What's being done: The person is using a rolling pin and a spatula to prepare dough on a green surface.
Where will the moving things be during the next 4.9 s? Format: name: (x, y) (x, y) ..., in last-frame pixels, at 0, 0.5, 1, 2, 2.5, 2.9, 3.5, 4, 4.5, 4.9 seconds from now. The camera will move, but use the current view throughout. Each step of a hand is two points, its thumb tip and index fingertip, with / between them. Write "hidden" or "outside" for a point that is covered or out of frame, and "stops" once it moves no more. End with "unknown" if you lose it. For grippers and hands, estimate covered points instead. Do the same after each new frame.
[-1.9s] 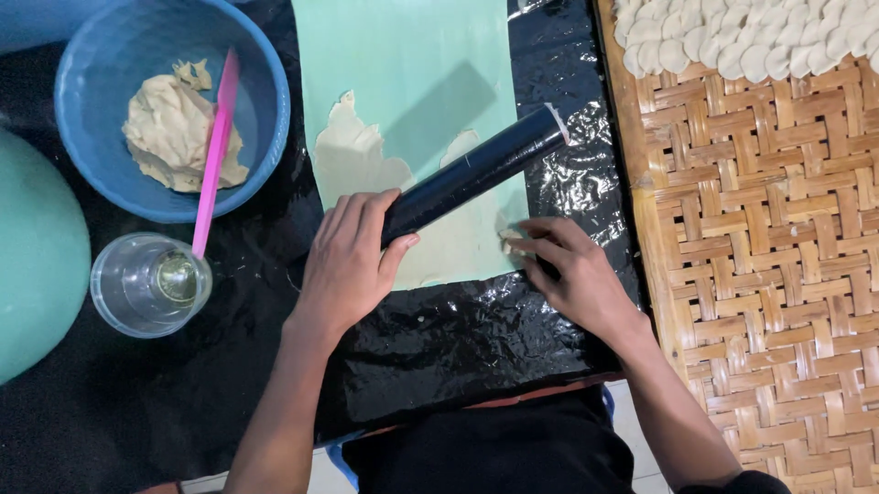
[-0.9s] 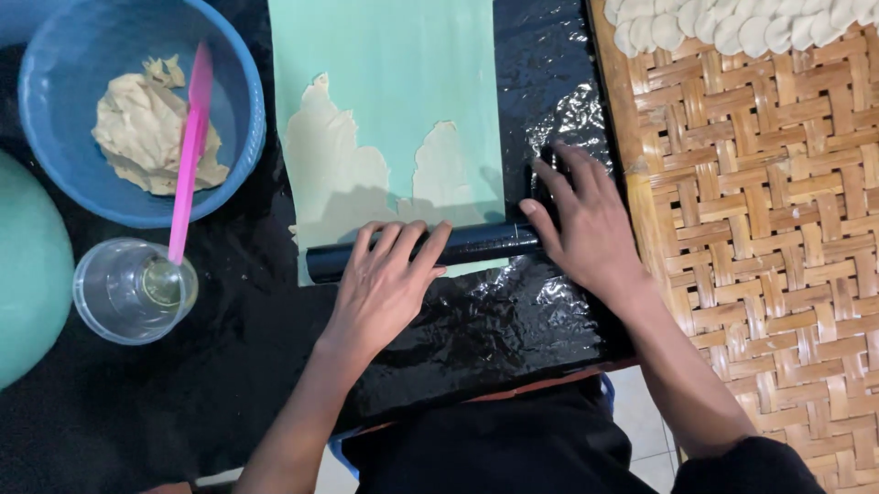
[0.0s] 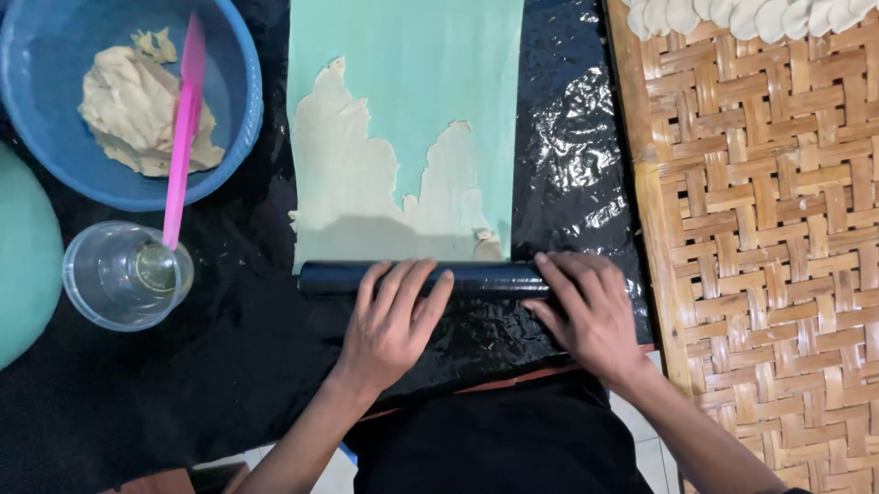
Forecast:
black rolling pin: (450, 280) (447, 241) (450, 202) (456, 255) (455, 221) (457, 197) (458, 230) (456, 269) (454, 241) (459, 274)
left hand: (426, 301)/(444, 271) (460, 256)/(427, 190) (451, 228)/(438, 178) (477, 263)/(439, 199) (485, 179)/(445, 114) (460, 150)/(438, 113) (463, 258)/(443, 208) (460, 313)/(443, 259) (470, 263)/(441, 205) (435, 308)/(448, 270)
right hand: (526, 303)/(537, 255) (517, 237)/(538, 177) (543, 144)/(554, 112) (527, 240)/(546, 184) (533, 162)/(550, 109) (572, 83)/(590, 45) (532, 191)/(544, 163) (528, 286)/(547, 243) (520, 246)/(547, 188) (530, 319)/(542, 272)

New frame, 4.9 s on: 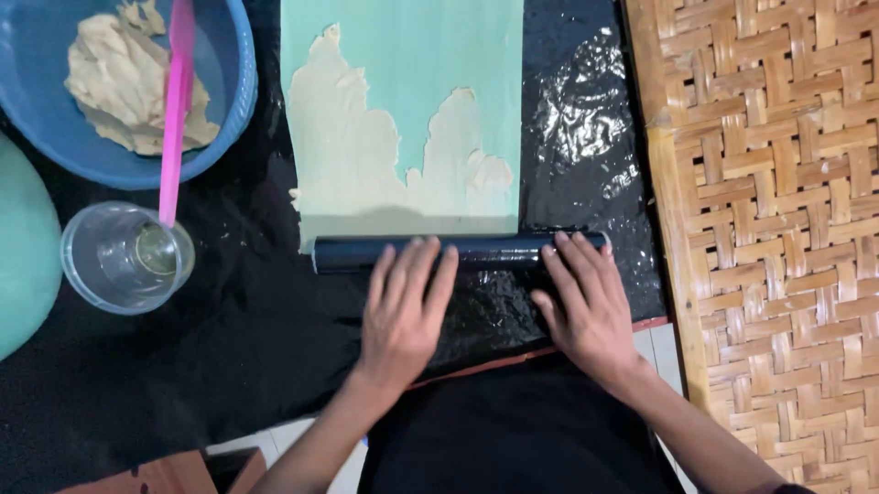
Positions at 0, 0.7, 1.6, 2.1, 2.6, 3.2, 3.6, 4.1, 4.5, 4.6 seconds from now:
black rolling pin: (461, 252) (462, 212) (449, 174) (454, 116) (447, 171) (448, 118) (455, 205) (449, 131) (450, 162) (454, 180)
left hand: (436, 288)/(449, 248) (467, 229)/(427, 162) (475, 143)/(431, 70) (476, 86)/(452, 52) (448, 192)/(444, 146) (468, 71)/outside (459, 230)/(448, 172) (468, 93)/(437, 23) (461, 186)/(454, 137) (453, 216)/(456, 171)
right hand: (535, 296)/(547, 249) (516, 224)/(545, 161) (507, 166)/(546, 95) (528, 29)/outside (536, 134)/(553, 95) (529, 47)/outside (525, 198)/(552, 135) (512, 70)/(535, 5) (517, 136)/(540, 72) (519, 169)/(542, 104)

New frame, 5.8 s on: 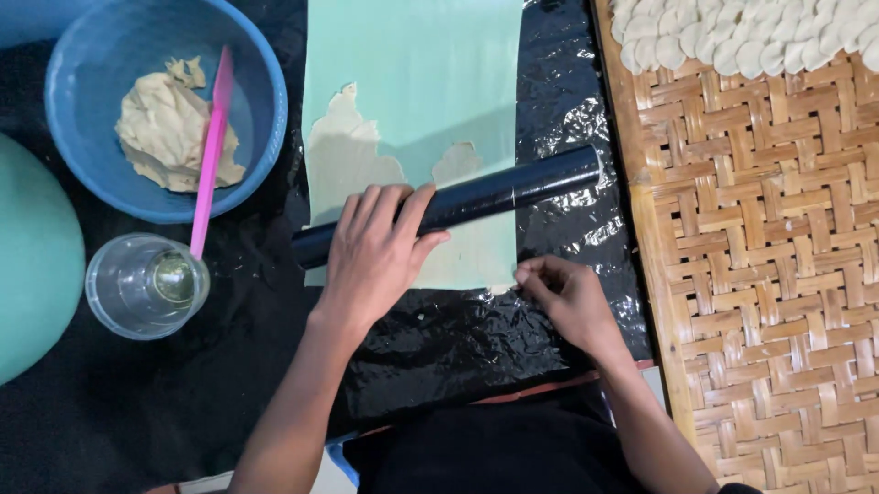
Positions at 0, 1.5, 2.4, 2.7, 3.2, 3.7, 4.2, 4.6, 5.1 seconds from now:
black rolling pin: (446, 207) (331, 201) (334, 240) (349, 242) (353, 235) (404, 258) (429, 266) (428, 240) (432, 259)
green plastic sheet: (411, 134) (411, 134) (411, 134) (411, 134) (411, 134) (429, 158) (431, 169) stops
left hand: (444, 238)/(426, 188) (321, 263)/(275, 231) (332, 286)/(288, 253) (346, 289)/(305, 257) (348, 284)/(308, 251) (406, 288)/(377, 246) (434, 291)/(418, 248) (443, 241)/(397, 185) (442, 281)/(404, 224)
right hand: (519, 277)/(520, 275) (548, 251)/(561, 241) (424, 214)/(428, 206) (426, 219)/(427, 210) (551, 235)/(553, 247) (554, 271)/(544, 269) (566, 246)/(575, 225) (468, 215)/(478, 160) (470, 254)/(488, 195)

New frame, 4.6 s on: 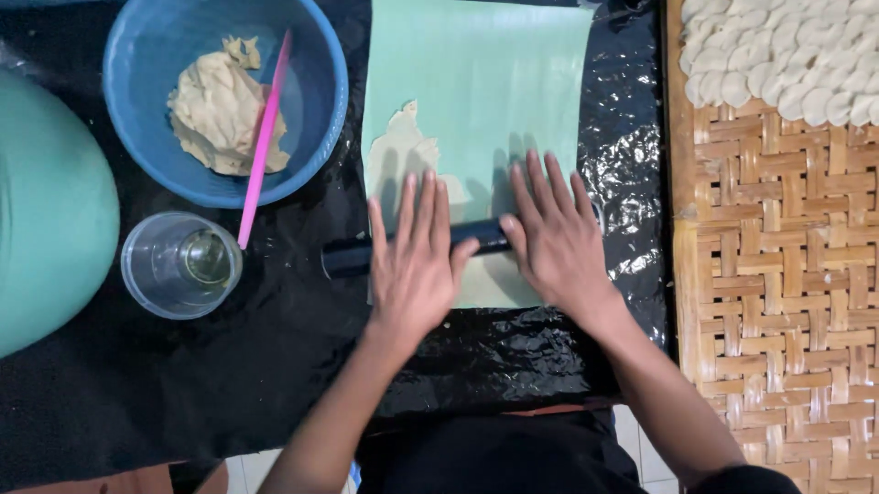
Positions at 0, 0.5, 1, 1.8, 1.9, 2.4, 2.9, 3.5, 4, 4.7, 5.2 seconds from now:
black rolling pin: (460, 240) (462, 260) (465, 243) (483, 270) (485, 264) (492, 262) (494, 264) (478, 258) (469, 214) (378, 272) (320, 298)
green plastic sheet: (472, 151) (472, 151) (472, 151) (472, 151) (472, 151) (472, 151) (472, 151) (472, 151) (472, 151) (480, 189) (502, 208)
left hand: (475, 242)/(436, 182) (468, 282)/(438, 221) (485, 239)/(441, 179) (454, 285)/(459, 257) (457, 284)/(459, 251) (477, 283)/(472, 249) (462, 290)/(463, 250) (457, 282)/(455, 241) (470, 207)/(441, 150) (374, 316)/(340, 293) (325, 314)/(276, 303)
right hand: (503, 220)/(520, 165) (502, 259)/(526, 202) (505, 225)/(532, 166) (526, 300)/(551, 250) (528, 286)/(555, 240) (529, 275)/(553, 212) (523, 278)/(558, 212) (506, 271)/(530, 209) (498, 162)/(532, 94) (499, 38)/(461, 1) (496, 53)/(452, 11)

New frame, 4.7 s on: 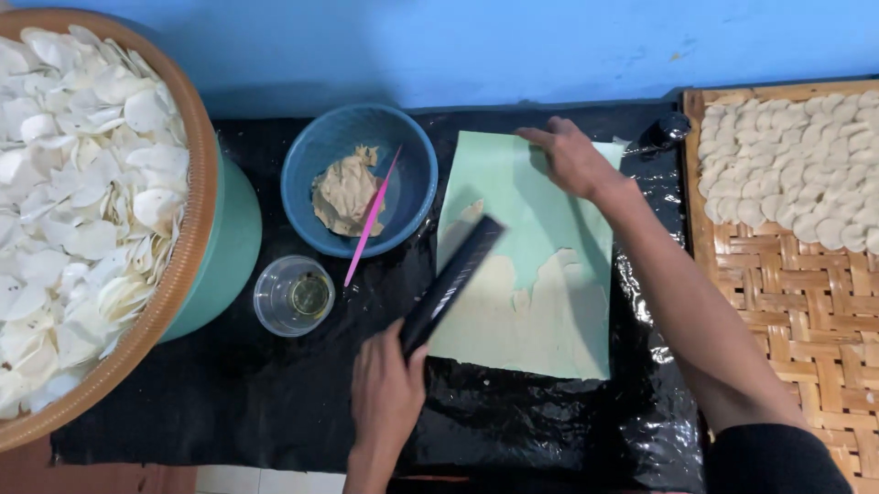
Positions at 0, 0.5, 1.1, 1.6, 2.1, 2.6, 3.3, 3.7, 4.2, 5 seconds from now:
black rolling pin: (433, 309) (386, 314) (402, 339) (402, 339) (402, 339) (402, 339) (402, 339) (402, 339) (402, 339) (393, 337)
pink spatula: (374, 213) (374, 213) (374, 212) (330, 248) (365, 244) (368, 234) (372, 244) (383, 261) (372, 245) (384, 250)
green plastic sheet: (525, 250) (542, 256) (558, 252) stops
blue bowl of dough: (358, 181) (358, 181) (358, 181) (382, 194) (381, 192) (381, 191) (378, 203) stops
small lump of dough: hidden hidden hidden hidden hidden hidden (428, 212) (444, 211) (557, 218) (539, 302)
left hand: (423, 347)/(398, 323) (386, 331)/(350, 315) (356, 235)/(351, 224) (320, 253)/(323, 253) (385, 259)/(385, 260) (389, 237)/(390, 245) (378, 229)/(373, 237) (382, 258)/(371, 266) (367, 270)/(362, 253) (426, 344)/(409, 318)
right hand: (548, 153)/(522, 127) (545, 161)/(515, 132) (439, 211)/(445, 208) (444, 212)/(454, 196) (430, 234)/(445, 221) (429, 239)/(444, 229) (429, 241)/(444, 231) (442, 233)/(459, 194) (556, 225)/(562, 206) (544, 309)/(548, 291)

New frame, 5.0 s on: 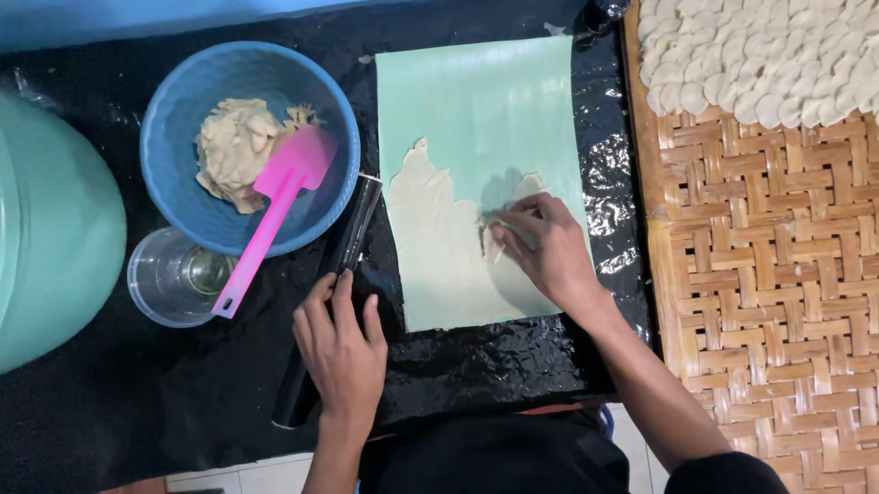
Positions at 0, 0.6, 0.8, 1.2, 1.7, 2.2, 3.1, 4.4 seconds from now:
black rolling pin: (330, 299) (416, 271) (455, 253) (463, 254) (485, 246) (489, 236) (502, 241) (507, 222)
small lump of dough: (492, 239) (481, 208) (478, 199) stops
left hand: (372, 296)/(346, 272) (428, 286)/(404, 245) (461, 269)/(466, 229) (440, 278)/(427, 231) (477, 265)/(452, 208) (467, 262)/(453, 206) (482, 238)/(449, 175) (468, 254)/(461, 211)
right hand: (499, 233)/(501, 211) (587, 289)/(588, 280) (601, 250)/(613, 226) (525, 265)/(532, 231) (541, 244)/(552, 194) (540, 224)/(563, 174) (542, 219)/(560, 167) (532, 208)/(552, 159)

